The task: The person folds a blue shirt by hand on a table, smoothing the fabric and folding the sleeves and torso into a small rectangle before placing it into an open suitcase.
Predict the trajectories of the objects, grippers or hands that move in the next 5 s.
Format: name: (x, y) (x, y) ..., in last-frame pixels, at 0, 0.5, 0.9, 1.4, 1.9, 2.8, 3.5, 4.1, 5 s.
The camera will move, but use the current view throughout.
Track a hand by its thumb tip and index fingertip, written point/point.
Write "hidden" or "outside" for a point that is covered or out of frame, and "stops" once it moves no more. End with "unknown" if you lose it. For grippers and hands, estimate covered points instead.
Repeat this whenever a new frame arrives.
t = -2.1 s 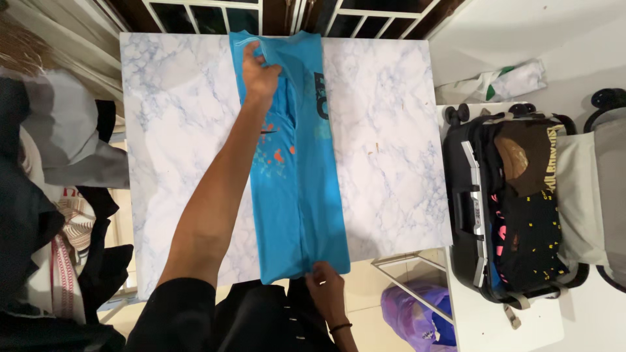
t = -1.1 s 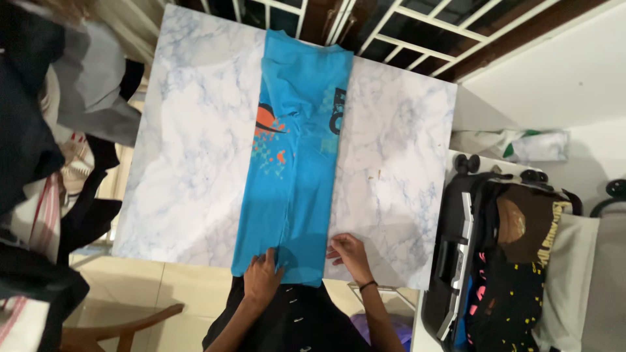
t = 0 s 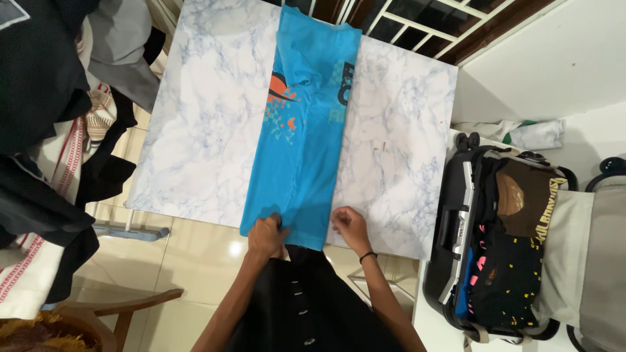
blue T-shirt: (305, 129) (308, 125) (308, 125) (307, 123) (310, 118) (313, 109) (312, 99) stops
left hand: (287, 229)/(278, 222) (301, 182)/(295, 178) (300, 181)/(292, 179) (297, 181)/(290, 180) (303, 152)/(294, 153) (294, 44)/(276, 47) (291, 19)/(286, 17) (299, 58)/(295, 25) (292, 67)/(285, 17)
right hand: (332, 219)/(334, 216) (322, 213)/(316, 213) (317, 207)/(311, 210) (341, 91)/(330, 99) (347, 83)/(343, 83) (338, 103)/(333, 108) (334, 99)/(330, 105) (335, 99)/(331, 104) (355, 31)/(349, 31)

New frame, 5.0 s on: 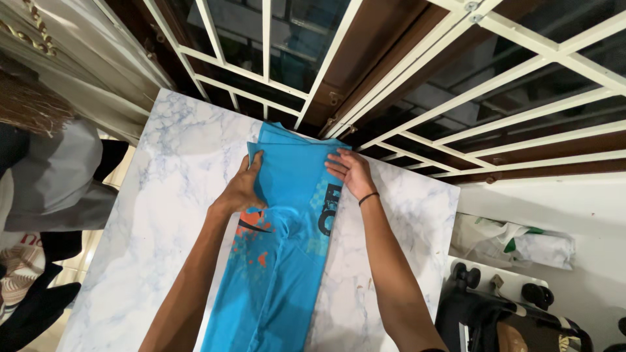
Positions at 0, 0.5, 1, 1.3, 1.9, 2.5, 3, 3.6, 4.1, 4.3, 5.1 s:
blue T-shirt: (284, 244) (279, 245) (283, 264) (281, 271) (275, 286) (271, 298) (271, 284) (280, 270) (280, 270) (280, 270) (279, 252)
left hand: (263, 212)/(259, 151) (264, 199)/(255, 144) (291, 290)/(294, 272) (279, 332)/(278, 309) outside outside outside outside (226, 342)/(225, 332) (245, 308)/(244, 301) (250, 151)/(245, 142)
right hand: (344, 156)/(338, 150) (333, 170)/(345, 154) (305, 277)/(311, 256) (301, 277)/(312, 254) (300, 328)/(315, 310) outside outside outside (313, 340)/(312, 332) (308, 295)/(306, 285) (255, 224)/(259, 210)

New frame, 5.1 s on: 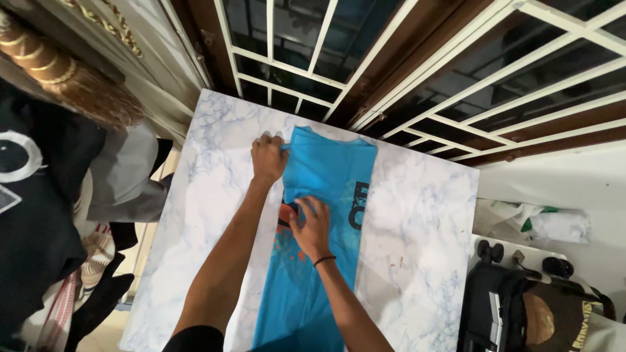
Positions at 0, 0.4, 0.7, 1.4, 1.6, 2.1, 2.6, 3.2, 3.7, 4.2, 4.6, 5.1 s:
blue T-shirt: (318, 240) (317, 239) (319, 240) (314, 240) (312, 238) (312, 239) (313, 242) (314, 240) (312, 240) (313, 244) (313, 251) (315, 267)
left hand: (286, 150)/(281, 143) (287, 142)/(285, 139) (293, 142)/(290, 137) (361, 161)/(363, 156) (361, 161)/(363, 155) (325, 146)/(331, 147) (277, 148)/(284, 142) (350, 189)/(351, 165) (350, 193)/(347, 164) (342, 200)/(339, 174) (311, 260)/(318, 242) outside
right hand: (296, 214)/(300, 201) (284, 204)/(292, 195) (293, 201)/(298, 199) (353, 210)/(361, 209) (354, 211)/(361, 211) (337, 201)/(344, 199) (322, 212)/(320, 206) (338, 225)/(347, 210) (337, 226)/(349, 209) (338, 225)/(351, 210) (342, 276)/(358, 262) outside

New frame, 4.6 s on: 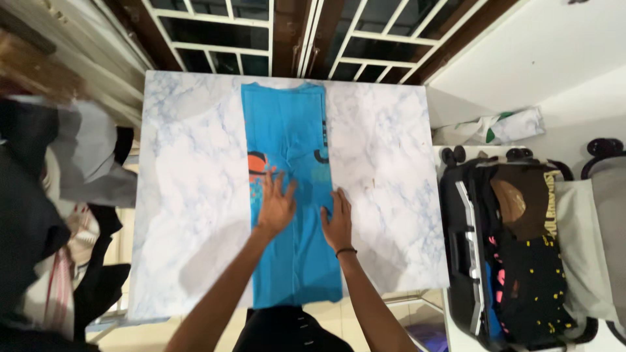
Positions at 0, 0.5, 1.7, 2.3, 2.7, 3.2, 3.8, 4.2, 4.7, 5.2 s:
blue T-shirt: (291, 192) (294, 199) (297, 215) (295, 186) (292, 163) (290, 161) (293, 160) (299, 182) (300, 206) (294, 206)
left hand: (292, 200)/(293, 180) (290, 309)/(295, 293) (271, 322)/(264, 320) (270, 266)/(275, 258) (270, 207)/(272, 202) (254, 199)/(253, 193) (262, 233)/(257, 233) (261, 252)/(255, 254) (289, 269)/(282, 252) (298, 264)/(288, 241)
right hand: (324, 206)/(334, 190) (335, 291)/(342, 281) (342, 308)/(353, 294) (326, 257)/(333, 244) (317, 198)/(332, 178) (335, 196)/(339, 189) (337, 224)/(339, 232) (338, 248)/(344, 255) (316, 264)/(314, 249) (304, 258)/(304, 239)

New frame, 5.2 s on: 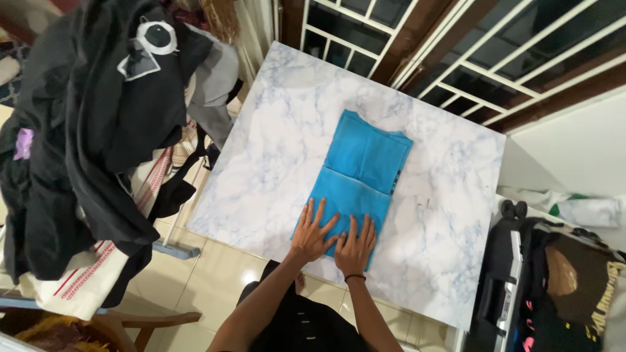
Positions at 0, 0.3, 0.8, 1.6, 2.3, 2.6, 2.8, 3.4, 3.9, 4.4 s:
left hand: (339, 235)/(338, 213) (339, 236)/(339, 213) (329, 246)/(332, 223) (331, 215)/(335, 198) (348, 202)/(346, 180) (351, 203)/(348, 181) (343, 206)/(343, 188) (309, 240)/(304, 236) stops
right hand: (345, 233)/(352, 216) (345, 233)/(353, 215) (345, 235)/(354, 217) (343, 201)/(354, 183) (351, 202)/(356, 183) (352, 204)/(357, 184) (355, 200)/(359, 184) (330, 181)/(329, 175) (332, 184)/(332, 177) (328, 180)/(337, 174)

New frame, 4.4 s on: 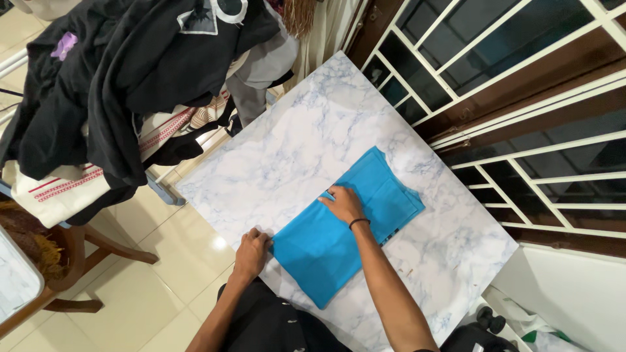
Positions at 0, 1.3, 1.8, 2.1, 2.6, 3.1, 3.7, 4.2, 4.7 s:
blue T-shirt: (346, 225) (345, 224) (349, 215) (346, 218) (339, 222) (340, 215) stops
left hand: (270, 242)/(269, 241) (278, 257)/(286, 236) (278, 243)/(292, 227) (294, 259)/(314, 248) (330, 269)/(346, 272) (319, 287)/(317, 286) (321, 280)/(329, 278) (340, 260)/(347, 255) (364, 251)/(373, 244)
right hand: (320, 199)/(331, 198) (305, 223)/(314, 200) (314, 237)/(325, 220) (306, 276)/(318, 265) (313, 297)/(317, 301) stops

